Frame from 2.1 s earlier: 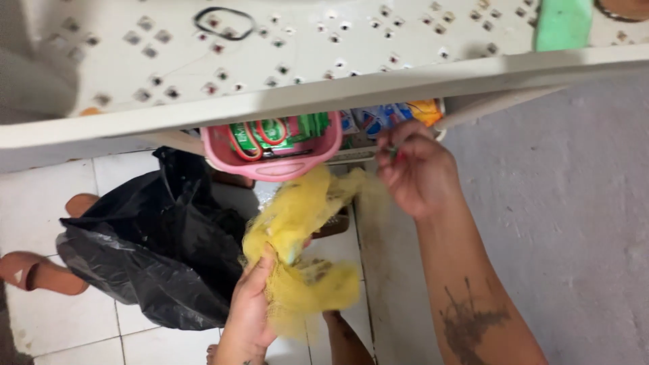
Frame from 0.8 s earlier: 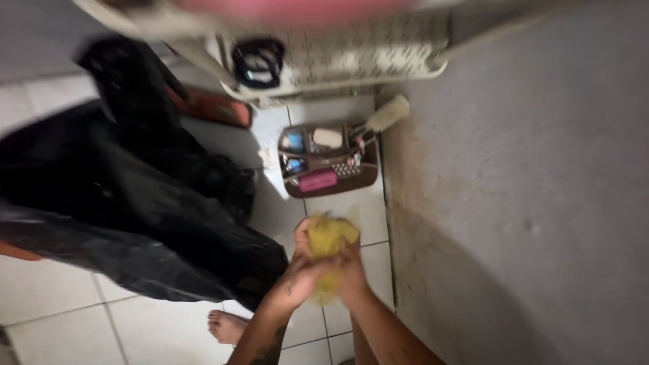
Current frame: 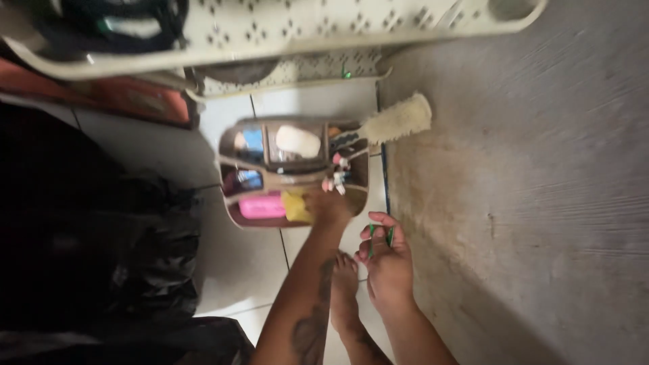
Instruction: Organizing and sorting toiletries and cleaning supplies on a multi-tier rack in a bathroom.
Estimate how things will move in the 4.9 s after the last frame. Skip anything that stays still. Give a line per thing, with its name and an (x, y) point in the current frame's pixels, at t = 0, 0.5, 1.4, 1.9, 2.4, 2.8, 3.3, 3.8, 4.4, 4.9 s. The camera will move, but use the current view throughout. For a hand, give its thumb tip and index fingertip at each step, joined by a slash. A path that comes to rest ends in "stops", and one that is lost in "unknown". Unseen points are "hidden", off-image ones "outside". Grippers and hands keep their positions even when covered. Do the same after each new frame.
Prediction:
yellow mesh bath scrubber: (298, 206) (270, 190) stops
small green clip: (380, 235) (369, 197) hidden hidden hidden hidden hidden hidden hidden hidden
left hand: (332, 189)/(328, 193) (248, 164)/(284, 148) (140, 194)/(158, 173) (175, 128)/(171, 101) outside (91, 25)/outside (125, 52)/(133, 25) (141, 54)/(146, 26) unknown
right hand: (381, 228)/(372, 219) (333, 242)/(335, 234) (365, 137)/(365, 139) outside (330, 54)/(347, 51) (329, 32)/(344, 13) (318, 42)/outside (325, 37)/(328, 33) outside unknown

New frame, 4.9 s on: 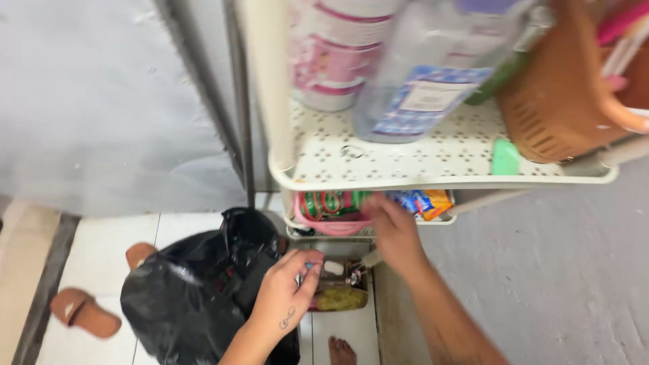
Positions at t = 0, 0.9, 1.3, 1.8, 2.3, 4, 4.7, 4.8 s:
pink Speed detergent packet: hidden hidden hidden hidden hidden hidden (317, 278) (308, 290)
bunch of green sachets: (338, 203) (338, 203) (338, 203) (362, 193) (309, 202) (339, 143) (341, 173) (341, 173)
left hand: (319, 267)/(321, 256) (310, 238)/(318, 225) (314, 232)/(317, 219) (352, 175)/(338, 152) (366, 173)/(348, 153) (361, 164)/(352, 147) (283, 296)/(284, 291) (270, 303)/(271, 292)
right hand: (377, 209)/(367, 206) (331, 158)/(325, 148) (329, 166)/(323, 157) (397, 166)/(395, 152) (397, 190)/(397, 190) unknown

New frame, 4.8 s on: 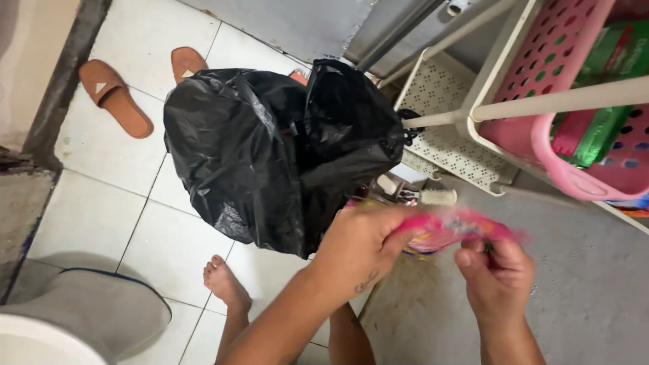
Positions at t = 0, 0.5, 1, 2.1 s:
pink Speed detergent packet: (451, 230) outside outside outside
bunch of green sachets: (606, 93) (606, 93) (539, 87) (505, 77)
left hand: (421, 231)/(420, 214) (600, 189)/(633, 158) (636, 138)/outside (554, 145)/(590, 74)
right hand: (467, 247)/(472, 235) outside outside outside

